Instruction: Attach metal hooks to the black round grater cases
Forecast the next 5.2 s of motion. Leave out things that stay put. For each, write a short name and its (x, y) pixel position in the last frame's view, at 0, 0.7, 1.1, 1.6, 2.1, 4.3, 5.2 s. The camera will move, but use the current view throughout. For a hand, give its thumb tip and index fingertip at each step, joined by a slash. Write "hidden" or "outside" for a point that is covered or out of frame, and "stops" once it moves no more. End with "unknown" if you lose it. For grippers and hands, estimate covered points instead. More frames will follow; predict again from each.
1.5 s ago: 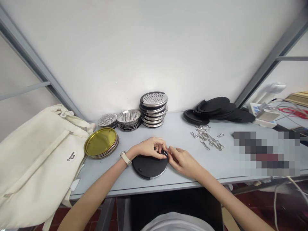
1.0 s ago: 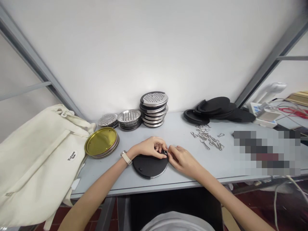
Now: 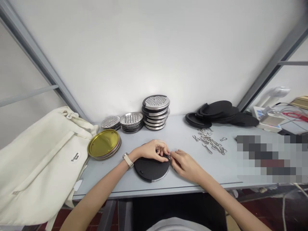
black round grater case: (152, 166) (152, 166) (154, 165) (153, 166) (152, 161) (199, 125) (178, 120)
left hand: (168, 162)/(168, 157) (168, 162)/(168, 153) (170, 159)/(167, 153) (166, 152)/(166, 149) (152, 141)/(143, 146) (155, 144)/(151, 150) (154, 145)/(151, 149)
right hand: (172, 159)/(172, 163) (170, 156)/(168, 156) (173, 160)/(167, 154) (168, 176)/(165, 152) (163, 178)/(164, 151) (206, 129)/(206, 132) (183, 118)/(185, 122)

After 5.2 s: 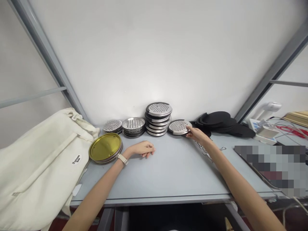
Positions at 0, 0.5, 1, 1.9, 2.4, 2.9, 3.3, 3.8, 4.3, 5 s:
left hand: (156, 151)/(152, 155) (156, 150)/(153, 155) (156, 150)/(153, 155) (157, 150)/(153, 155) (152, 142)/(152, 138) (151, 142)/(151, 135) (151, 143)/(152, 136) (163, 145)/(168, 142) (174, 132)/(180, 130) (181, 136)/(185, 133)

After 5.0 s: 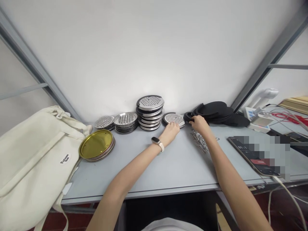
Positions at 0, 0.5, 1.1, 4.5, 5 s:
gold round metal tray: (96, 144) (96, 144) (96, 141) (156, 161) (156, 161)
perforated silver grater disc: (104, 121) (104, 121) (104, 121) (101, 117) (135, 129)
left hand: (174, 129)/(178, 126) (170, 152)/(173, 150) (108, 148)/(107, 149) (106, 121)/(103, 114) (136, 139)/(137, 127)
right hand: (190, 122)/(191, 120) (186, 119)/(187, 115) (178, 127)/(174, 126) unknown

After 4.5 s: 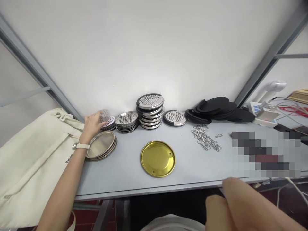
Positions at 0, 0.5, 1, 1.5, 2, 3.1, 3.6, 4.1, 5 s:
perforated silver grater disc: (102, 117) (135, 128) (145, 142) (157, 160) (159, 160) (158, 160) (159, 159) (158, 159) (158, 162)
left hand: (107, 121)/(104, 114) (136, 138)/(137, 126) unknown

